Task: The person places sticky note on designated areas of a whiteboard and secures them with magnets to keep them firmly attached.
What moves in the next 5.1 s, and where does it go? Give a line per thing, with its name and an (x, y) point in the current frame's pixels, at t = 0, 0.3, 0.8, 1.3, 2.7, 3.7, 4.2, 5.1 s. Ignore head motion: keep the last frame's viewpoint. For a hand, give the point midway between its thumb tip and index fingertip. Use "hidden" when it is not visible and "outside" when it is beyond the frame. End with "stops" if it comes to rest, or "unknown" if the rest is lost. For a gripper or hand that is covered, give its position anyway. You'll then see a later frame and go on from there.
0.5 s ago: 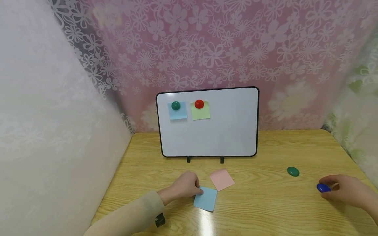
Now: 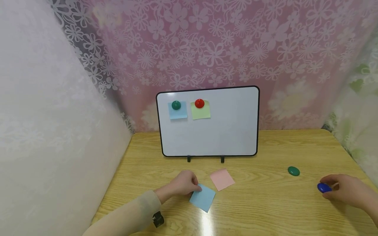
blue sticky note: (203, 198) (201, 197) (201, 196) (201, 195) (199, 192) (196, 183) (199, 179) (202, 176)
blue round magnet: (324, 188) (325, 190) (326, 191) (326, 191) (321, 188) (307, 177) (287, 170) (269, 165)
left hand: (203, 190) (201, 189) (200, 189) (200, 188) (199, 186) (196, 177) (198, 173) (200, 172)
right hand: (324, 191) (324, 193) (325, 194) (325, 194) (320, 188) (308, 176) (288, 170) (271, 164)

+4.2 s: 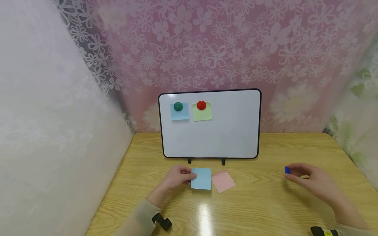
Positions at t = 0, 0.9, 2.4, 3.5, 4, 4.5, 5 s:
blue sticky note: (201, 179) (203, 176) (217, 164) (228, 160) (229, 150) (233, 153) (236, 149)
blue round magnet: (288, 170) (270, 166) (261, 158) (249, 153) (249, 147) (246, 144) (246, 138)
left hand: (199, 174) (201, 173) (214, 160) (225, 155) (226, 146) (232, 149) (235, 144)
right hand: (289, 171) (272, 165) (263, 159) (251, 154) (251, 148) (248, 145) (249, 140)

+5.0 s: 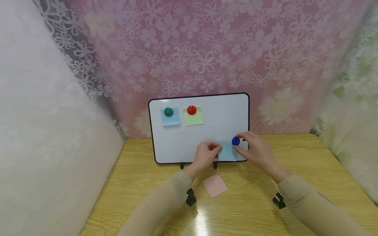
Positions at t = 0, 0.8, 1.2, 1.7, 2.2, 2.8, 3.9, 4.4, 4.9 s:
blue sticky note: (227, 151) (224, 133) (224, 128) (223, 121) (225, 121) (225, 119) (224, 116) stops
blue round magnet: (236, 141) (229, 126) (229, 123) (228, 118) (228, 115) (228, 114) (225, 109) stops
left hand: (225, 146) (222, 128) (222, 124) (221, 117) (223, 117) (221, 115) (220, 111) stops
right hand: (238, 143) (232, 127) (232, 125) (231, 118) (231, 116) (231, 114) (228, 110) stops

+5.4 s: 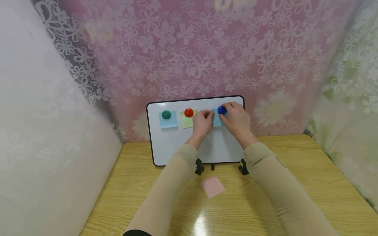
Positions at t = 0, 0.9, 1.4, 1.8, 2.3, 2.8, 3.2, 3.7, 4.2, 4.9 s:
left hand: (217, 112) (217, 113) (218, 114) (218, 114) (218, 114) (218, 117) (219, 121) (220, 129) (222, 142) (222, 169)
right hand: (225, 111) (224, 111) (224, 111) (223, 111) (223, 111) (227, 114) (228, 118) (228, 125) (235, 136) (247, 151)

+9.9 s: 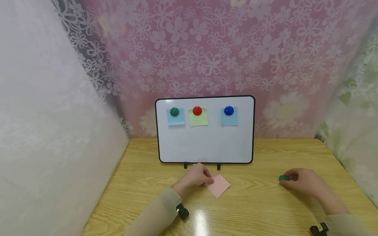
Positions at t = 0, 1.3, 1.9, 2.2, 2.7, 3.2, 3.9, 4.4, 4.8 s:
pink sticky note: (217, 186) (216, 181) (217, 177) (217, 175) (214, 172) (212, 170) (209, 167) (208, 163) (208, 162)
green round magnet: (285, 179) (260, 170) (248, 166) (243, 163) (236, 160) (230, 159) (222, 158) (218, 157) (215, 155)
left hand: (216, 181) (215, 177) (215, 174) (215, 173) (212, 171) (210, 169) (207, 167) (206, 164) (206, 163)
right hand: (285, 177) (260, 170) (249, 166) (245, 163) (238, 161) (232, 160) (224, 158) (220, 156) (217, 155)

